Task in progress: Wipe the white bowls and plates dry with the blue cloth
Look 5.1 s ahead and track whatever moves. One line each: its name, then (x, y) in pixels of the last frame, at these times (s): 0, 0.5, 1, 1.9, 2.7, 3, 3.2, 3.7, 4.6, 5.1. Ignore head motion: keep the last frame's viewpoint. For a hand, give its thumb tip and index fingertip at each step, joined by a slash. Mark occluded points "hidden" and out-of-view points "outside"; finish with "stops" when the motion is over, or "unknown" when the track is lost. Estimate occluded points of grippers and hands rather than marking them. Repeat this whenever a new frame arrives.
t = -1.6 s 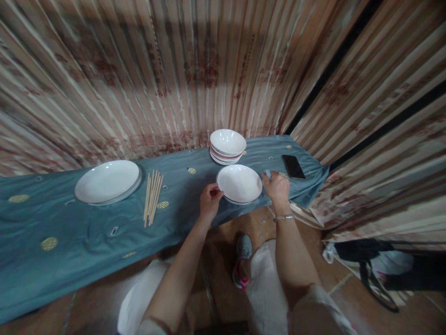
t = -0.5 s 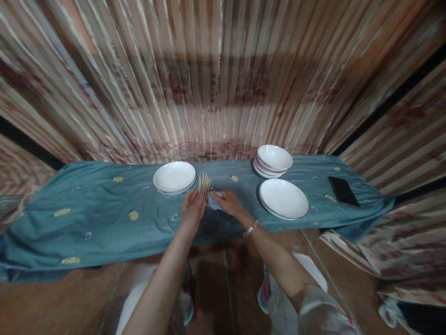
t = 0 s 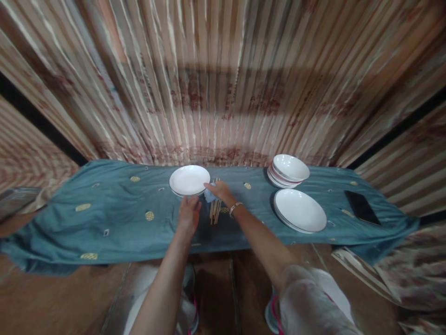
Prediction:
white plate: (190, 180) (192, 180) (206, 186) (244, 202) (243, 200) (244, 200) (246, 200) (248, 200) (250, 205) (249, 204)
blue cloth: (210, 195) (210, 195) (224, 209) (247, 197) (247, 202) (247, 213) (243, 219) (233, 208) (239, 187) (248, 189)
left hand: (196, 196)/(191, 196) (196, 197)/(193, 198) (205, 202)/(201, 201) (234, 211)/(231, 209) (231, 202)/(225, 192) (232, 201)/(224, 192) (232, 202)/(226, 193) (231, 202)/(226, 194) (236, 205)/(232, 196) (237, 205)/(231, 196)
right hand: (205, 185)/(210, 191) (207, 186)/(208, 190) (223, 196)/(226, 204) (246, 204)/(247, 192) (251, 210)/(246, 208) (249, 216)/(245, 218) (243, 220)/(237, 221) (235, 212)/(225, 204) (239, 199)/(236, 183) (247, 203)/(245, 190)

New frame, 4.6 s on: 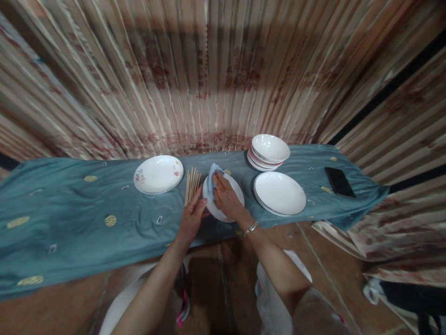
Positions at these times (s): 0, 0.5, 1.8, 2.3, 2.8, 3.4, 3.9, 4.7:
blue cloth: (213, 177) (225, 178) (229, 207) (214, 203) (212, 191) (224, 186) (230, 202) (215, 206)
right hand: (214, 190)/(210, 173) (224, 193)/(222, 179) (230, 218)/(227, 217) (219, 220)/(210, 207) (214, 205)/(208, 192) (223, 199)/(220, 187) (229, 207)/(227, 204) (216, 213)/(209, 209)

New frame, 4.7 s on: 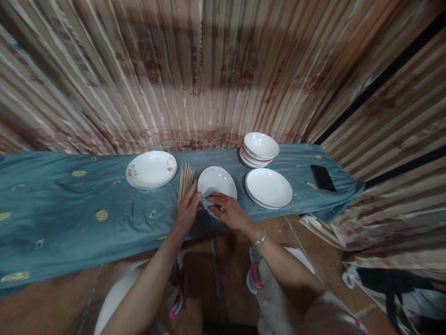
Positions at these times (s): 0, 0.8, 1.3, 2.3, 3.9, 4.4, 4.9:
blue cloth: (208, 200) (203, 178) (209, 174) (224, 186) (212, 216) (203, 200) (201, 194)
right hand: (209, 206)/(202, 203) (205, 192)/(199, 177) (211, 182)/(208, 167) (226, 187)/(227, 179) (208, 214)/(206, 208) (200, 200)/(200, 193) (199, 195)/(200, 192)

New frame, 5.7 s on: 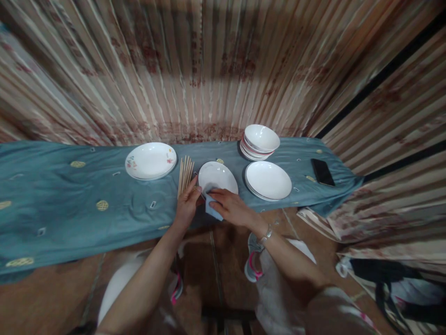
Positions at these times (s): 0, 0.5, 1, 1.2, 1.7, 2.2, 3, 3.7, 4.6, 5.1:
blue cloth: (213, 207) (205, 180) (215, 169) (220, 170) (226, 184) (217, 198) (219, 186) (217, 198) (244, 159) (213, 161)
left hand: (203, 187)/(199, 176) (204, 187)/(199, 176) (205, 188)/(200, 177) (205, 188)/(200, 178) (205, 187)/(200, 177) (205, 187)/(200, 177) (205, 188)/(200, 178) (201, 190)/(195, 179) (215, 193)/(209, 193) (199, 178)/(197, 184)
right hand: (209, 204)/(205, 199) (206, 190)/(199, 180) (214, 182)/(211, 170) (218, 184)/(216, 172) (223, 196)/(221, 192) (216, 203)/(215, 202) (217, 194)/(215, 189) (214, 203)/(209, 201) (249, 162)/(243, 158) (209, 189)/(206, 170)

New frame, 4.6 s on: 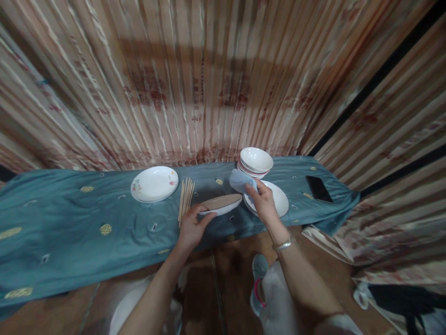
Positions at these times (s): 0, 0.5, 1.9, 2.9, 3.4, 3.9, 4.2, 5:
white plate: (220, 204) (215, 199) hidden (202, 198) (208, 193) (210, 197) (207, 197) (203, 199)
blue cloth: (240, 181) (212, 184) (217, 182) (223, 197) (228, 187) (229, 183) (226, 184) (219, 186)
left hand: (215, 214)/(209, 215) (200, 200)/(198, 206) unknown
right hand: (245, 184)/(239, 180) (209, 210)/(206, 192) (218, 194)/(218, 178) (220, 202)/(226, 190) (225, 197)/(229, 179) (228, 194)/(227, 177) (225, 195)/(223, 177) (221, 191)/(218, 178)

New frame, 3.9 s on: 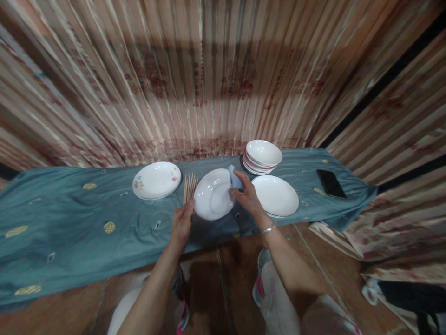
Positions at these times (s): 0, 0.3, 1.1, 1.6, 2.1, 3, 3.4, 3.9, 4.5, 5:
blue cloth: (234, 179) (231, 179) (224, 182) (227, 183) (213, 173) (230, 188) (230, 197) (233, 193) (240, 181) (240, 181)
left hand: (194, 200)/(194, 205) (190, 192)/(193, 194) (186, 194)/(188, 196) (190, 193)/(191, 196) (192, 194)/(194, 198) (191, 193)/(192, 196) (189, 193)/(190, 194) (190, 193)/(193, 190) (190, 194)/(198, 196) (194, 194)/(194, 190)
right hand: (233, 191)/(232, 172) (231, 192)/(228, 172) (226, 188)/(222, 174) (231, 183)/(227, 172) (212, 191)/(205, 173) (231, 187)/(230, 176) (229, 198)/(231, 187) (225, 199)/(232, 181) (233, 190)/(235, 169) (236, 191)/(236, 169)

